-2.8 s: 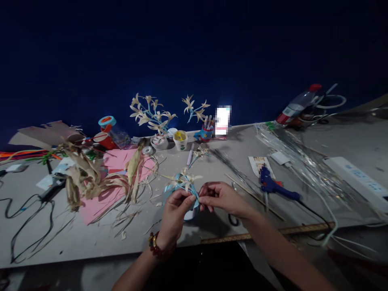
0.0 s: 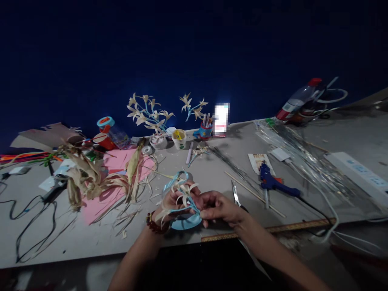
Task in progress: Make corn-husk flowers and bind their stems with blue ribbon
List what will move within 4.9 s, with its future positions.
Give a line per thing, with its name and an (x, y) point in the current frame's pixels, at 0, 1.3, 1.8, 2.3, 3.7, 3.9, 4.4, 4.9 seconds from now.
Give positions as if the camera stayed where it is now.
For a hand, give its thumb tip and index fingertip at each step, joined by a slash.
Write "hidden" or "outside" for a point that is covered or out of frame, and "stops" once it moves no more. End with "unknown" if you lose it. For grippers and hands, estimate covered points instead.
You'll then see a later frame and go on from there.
corn-husk flower sprig with blue-wrapped stems: (186, 200) (185, 197) (186, 195) (186, 191) (193, 189) (193, 189) (190, 193) (189, 191)
light blue ribbon: hidden (186, 220) (187, 217) (188, 213) (194, 211) stops
right hand: (201, 216)/(201, 213) (198, 210)/(203, 209) (199, 209)/(205, 207) (198, 206)/(203, 204) (203, 205)/(209, 204) (202, 206)/(207, 204) (202, 208)/(207, 206) (202, 206)/(206, 207)

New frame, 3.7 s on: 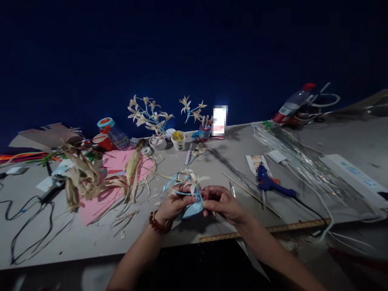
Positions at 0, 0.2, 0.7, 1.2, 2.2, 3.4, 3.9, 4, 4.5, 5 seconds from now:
corn-husk flower sprig with blue-wrapped stems: (192, 188) (192, 189) (189, 193) (188, 191) (187, 192) (189, 190) (186, 189) (184, 188) (188, 188) (193, 182)
right hand: (201, 204)/(207, 204) (201, 205)/(205, 203) (201, 207)/(206, 206) (201, 205)/(205, 206) (202, 202)/(205, 205) (201, 200)/(205, 206) (201, 199)/(204, 204) (202, 200)/(205, 204) (201, 198)/(204, 204) (204, 194)/(206, 201)

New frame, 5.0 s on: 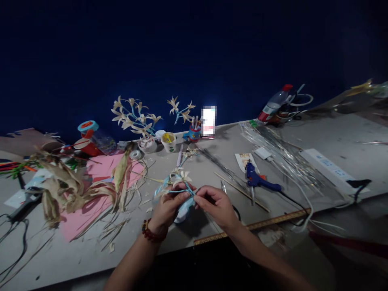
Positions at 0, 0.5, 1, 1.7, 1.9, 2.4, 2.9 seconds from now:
light blue ribbon: (185, 208) (186, 204) (187, 203) (188, 200) stops
blue hot glue gun: (257, 179) (257, 179) (257, 179) (257, 178) (256, 177) (284, 161) (236, 211)
right hand: (195, 197)/(197, 203) (193, 197)/(196, 204) (198, 194)/(196, 203) (265, 185)/(260, 174) (264, 185)/(258, 175) (277, 167)/(269, 172) (233, 220)/(227, 202)

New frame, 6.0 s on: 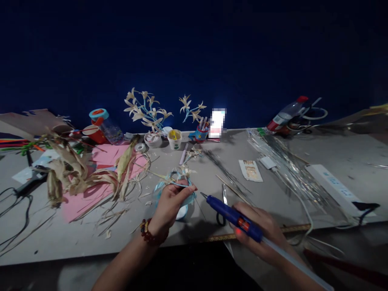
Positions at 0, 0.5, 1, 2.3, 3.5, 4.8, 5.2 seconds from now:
corn-husk flower sprig with blue-wrapped stems: (184, 179) (179, 179) (179, 177) (186, 184) (190, 189) stops
light blue ribbon: (188, 200) (187, 198) (186, 195) (192, 208) (203, 212) (201, 213) (199, 221)
blue hot glue gun: (236, 218) (259, 190) hidden (258, 192) stops
left hand: (195, 186)/(193, 188) (189, 186)/(187, 186) (189, 183)/(188, 183) (197, 190)/(196, 195) (199, 201)/(199, 204) (198, 201)/(199, 205) (198, 206)/(201, 211)
right hand: (234, 226)/(234, 218) (257, 196)/(256, 190) unknown

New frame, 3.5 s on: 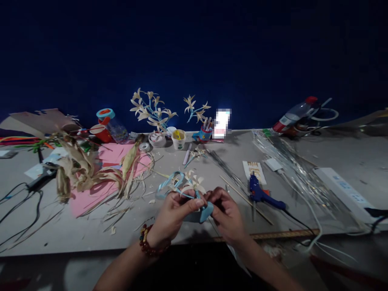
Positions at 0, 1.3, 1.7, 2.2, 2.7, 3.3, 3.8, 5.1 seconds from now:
corn-husk flower sprig with blue-wrapped stems: (194, 188) (191, 190) (193, 191) (193, 186) (193, 186) (193, 194) (195, 186) (166, 173)
light blue ribbon: (206, 212) (205, 213) (203, 220) (205, 211) (205, 208) (205, 211) (205, 208) (206, 183)
left hand: (203, 200)/(203, 204) (202, 200)/(203, 204) (202, 205)/(205, 211) (202, 202)/(201, 189) (198, 198)/(198, 190) (199, 205)/(200, 199) (201, 202)/(202, 196) (170, 185)/(170, 183)
right hand: (209, 205)/(213, 205) (209, 209)/(212, 207) (208, 213)/(210, 210) (211, 206)/(214, 207) (213, 205)/(208, 209) (210, 209)/(211, 212) (212, 210)/(207, 206) (232, 170)/(232, 172)

